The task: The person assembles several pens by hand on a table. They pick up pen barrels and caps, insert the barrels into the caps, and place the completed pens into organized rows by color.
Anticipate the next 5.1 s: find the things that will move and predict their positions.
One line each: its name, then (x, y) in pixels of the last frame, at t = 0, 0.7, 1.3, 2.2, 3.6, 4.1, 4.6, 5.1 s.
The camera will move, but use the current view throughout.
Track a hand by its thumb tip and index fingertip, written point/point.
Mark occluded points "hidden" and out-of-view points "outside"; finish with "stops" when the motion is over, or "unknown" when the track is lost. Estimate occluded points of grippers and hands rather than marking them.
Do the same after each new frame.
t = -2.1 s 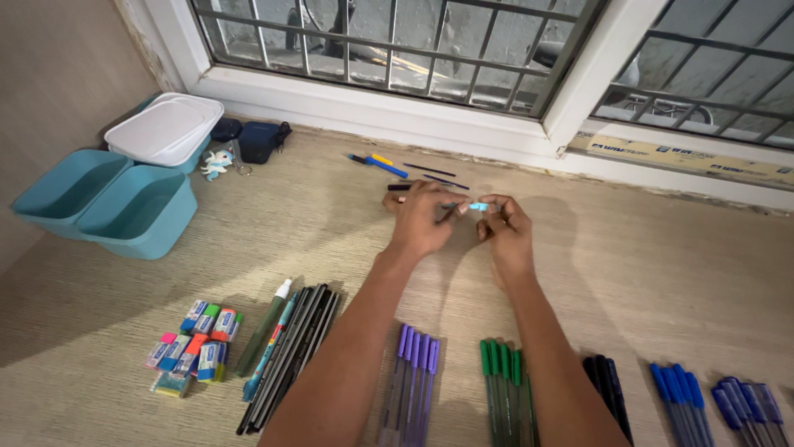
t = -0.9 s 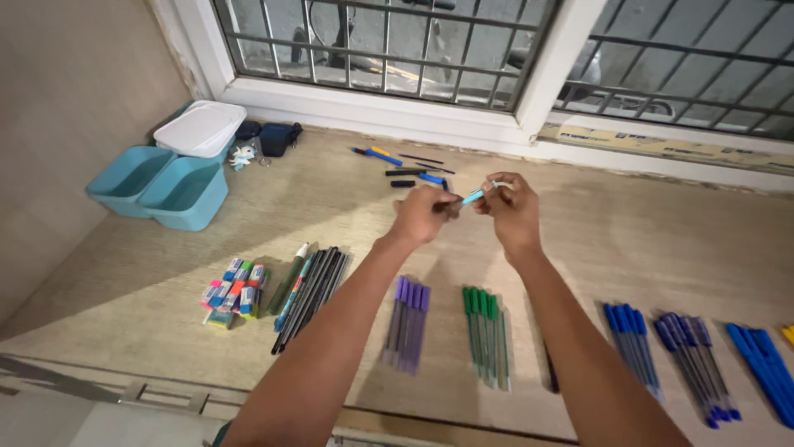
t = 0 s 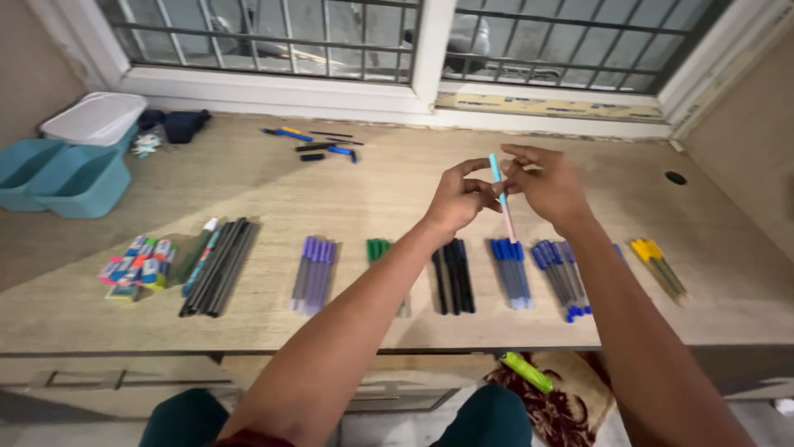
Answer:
pale pink pen barrel: (507, 216) (568, 230) (677, 257) (709, 269) hidden hidden hidden hidden
light blue pen cap: (495, 171) (554, 194) (666, 223) (699, 253) hidden hidden hidden hidden
black pen barrel: (315, 147) (315, 147) (315, 147) (315, 147) (315, 147) (315, 147) (309, 147) (335, 124)
left hand: (499, 186)/(492, 166) (549, 192)/(547, 175) (621, 229)/(622, 207) (688, 233)/(696, 218) (294, 168)/(299, 163) (305, 161)/(289, 145) (296, 154)/(280, 138) (293, 148)/(282, 141)
right hand: (504, 166)/(501, 149) (577, 240)/(572, 228) (677, 262)/(686, 253) (711, 260)/(732, 260) (384, 197)/(382, 186) (351, 168)/(354, 154) (317, 147)/(306, 139) (338, 130)/(334, 118)

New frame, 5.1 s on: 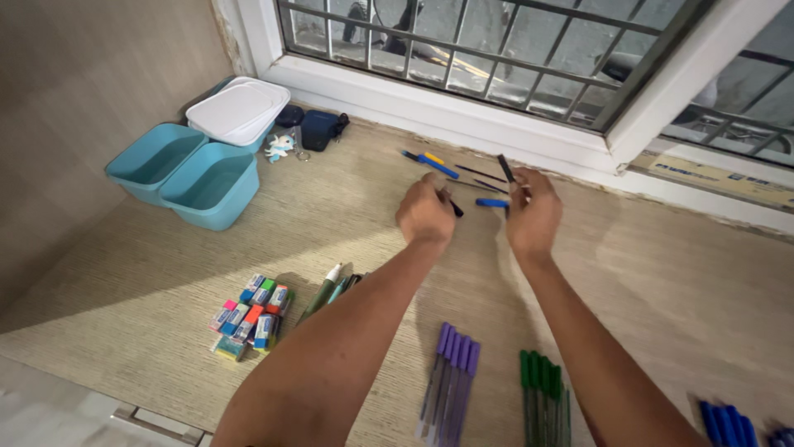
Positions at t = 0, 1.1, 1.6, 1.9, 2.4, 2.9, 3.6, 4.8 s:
yellow pen cap: (434, 158) (434, 158) (434, 158) (434, 158) (434, 158) (434, 158) (432, 154) (534, 207)
clear pen barrel: (465, 184) (465, 184) (465, 184) (465, 184) (465, 184) (448, 169) (438, 154) (501, 202)
black pen barrel: (507, 171) (511, 222) (447, 171) (450, 176) (460, 195) (451, 195) stops
left hand: (445, 189)/(433, 177) (488, 222)/(501, 214) (437, 191)/(443, 169) (442, 184)/(444, 171) (448, 194)/(451, 181) (443, 185)/(440, 164) (430, 165)/(424, 162) (496, 202)/(496, 195)
right hand: (518, 186)/(516, 169) (534, 222)/(534, 210) (513, 217)/(512, 200) (516, 203)/(515, 188) (484, 189)/(483, 181) (464, 170)/(461, 167) (431, 159)/(435, 151) (533, 207)/(530, 202)

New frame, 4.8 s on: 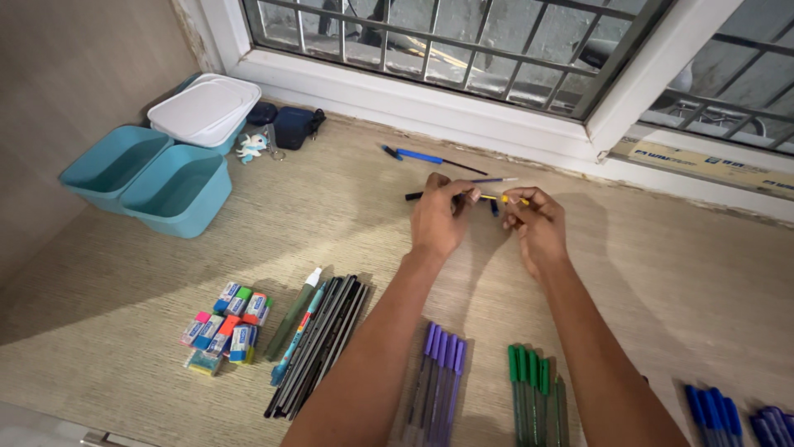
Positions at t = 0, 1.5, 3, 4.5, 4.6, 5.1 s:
yellow pen cap: (512, 200) (683, 225) outside hidden hidden hidden
clear pen barrel: (479, 196) (653, 269) outside hidden hidden hidden
black pen barrel: (419, 195) (419, 195) (419, 195) (419, 195) (419, 195) (436, 190)
left hand: (474, 196)/(474, 189) (667, 302)/(643, 306) outside (417, 225)/(409, 217) (413, 220)/(402, 207) (423, 197)/(422, 189)
right hand: (511, 199)/(508, 195) (659, 243)/(664, 196) outside (523, 269)/(521, 258) (506, 262)/(505, 249) (467, 220)/(465, 196)

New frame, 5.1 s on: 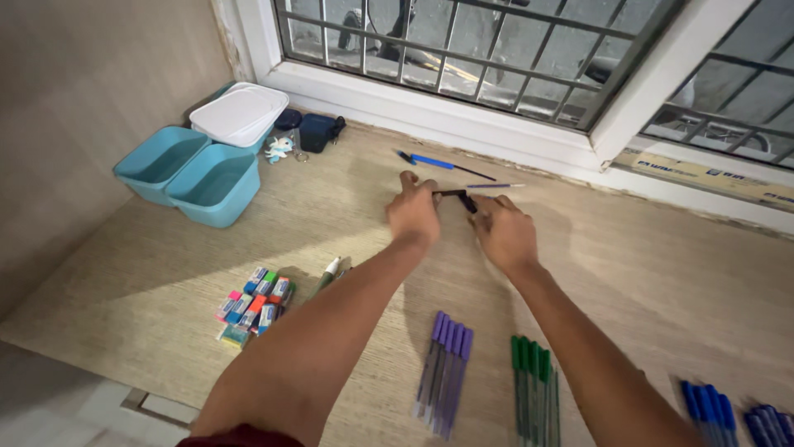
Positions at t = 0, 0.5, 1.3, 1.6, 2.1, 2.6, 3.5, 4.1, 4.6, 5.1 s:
black pen barrel: (448, 192) (441, 188) (426, 179) (431, 182) (441, 179) (457, 192) (478, 223) (476, 231) (475, 230) (464, 203)
blue ink refill: (491, 185) (491, 185) (491, 185) (491, 185) (487, 186) (485, 188) (542, 221) (536, 197) (497, 205) (466, 175)
left hand: (435, 197)/(435, 190) (431, 194)/(426, 189) (436, 176)/(419, 176) (434, 175)/(420, 176) (449, 185)/(442, 182) (464, 206)/(454, 204) (481, 248)/(474, 232) (480, 249)/(475, 235) (480, 247)/(476, 235) (471, 222)/(465, 218)
right hand: (476, 219)/(474, 197) (477, 215)/(481, 211) (505, 207)/(506, 203) (510, 210)/(511, 196) (506, 191)/(500, 183) (510, 193)/(500, 181) (535, 223)/(535, 220) (512, 209)/(519, 207) (492, 225)/(510, 205) (516, 248)/(522, 229)

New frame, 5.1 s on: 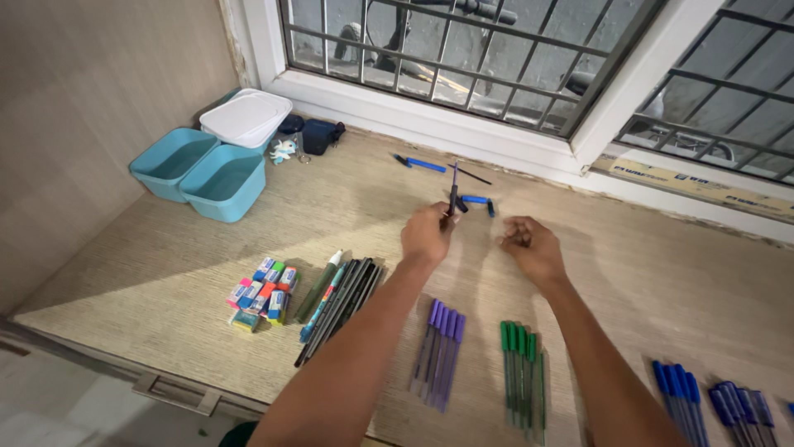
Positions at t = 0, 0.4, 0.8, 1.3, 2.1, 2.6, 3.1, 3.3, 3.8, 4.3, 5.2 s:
black pen barrel: (453, 201) (449, 195) (449, 187) (455, 184) (485, 204) (484, 205) (485, 205) (485, 205) (488, 207) (492, 199) (492, 206)
blue ink refill: (454, 175) (451, 169) (450, 160) (458, 156) (503, 185) (502, 187) hidden hidden hidden hidden hidden
dark pen grip with blue tip: (491, 209) (491, 209) (487, 208) (499, 205) (535, 160) (520, 169) (512, 180) (510, 187) (508, 196) (515, 188) (518, 199)
left hand: (459, 217)/(453, 213) (457, 207)/(447, 206) (458, 198)/(449, 198) (461, 195)/(456, 190) (484, 220)/(479, 209) (484, 220)/(479, 209) (484, 217)/(479, 208) stops
right hand: (500, 241)/(505, 225) (486, 232)/(494, 200) (487, 221)/(488, 208) (509, 214)/(508, 191) (525, 168)/(519, 165) (514, 178)/(506, 175) (500, 190)/(501, 192) (501, 194)/(515, 172) (509, 185)/(515, 183) (509, 192)/(511, 176) (520, 199)/(522, 192)

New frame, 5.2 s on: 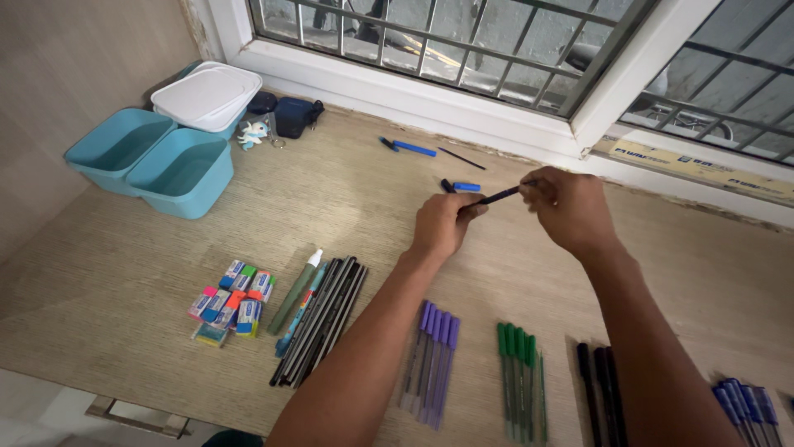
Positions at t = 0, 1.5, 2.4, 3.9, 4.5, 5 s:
black pen barrel: (493, 197) (500, 207) (444, 165) (438, 156) (470, 176) (498, 181)
dark pen grip with blue tip: (520, 187) (533, 208) (445, 132) (438, 132) (484, 147) (521, 162)
black pen cap: (447, 186) (447, 186) (447, 186) (454, 172) (526, 163) (555, 128)
left hand: (488, 206)/(484, 201) (488, 210)/(488, 205) (451, 173)/(449, 165) (441, 170)/(436, 163) (472, 183)/(473, 172) (484, 195)/(485, 186)
right hand: (525, 190)/(527, 181) (526, 201)/(534, 218) (523, 190)/(515, 178) (453, 190)/(457, 183) (513, 173)/(526, 158) (533, 140)/(555, 131)

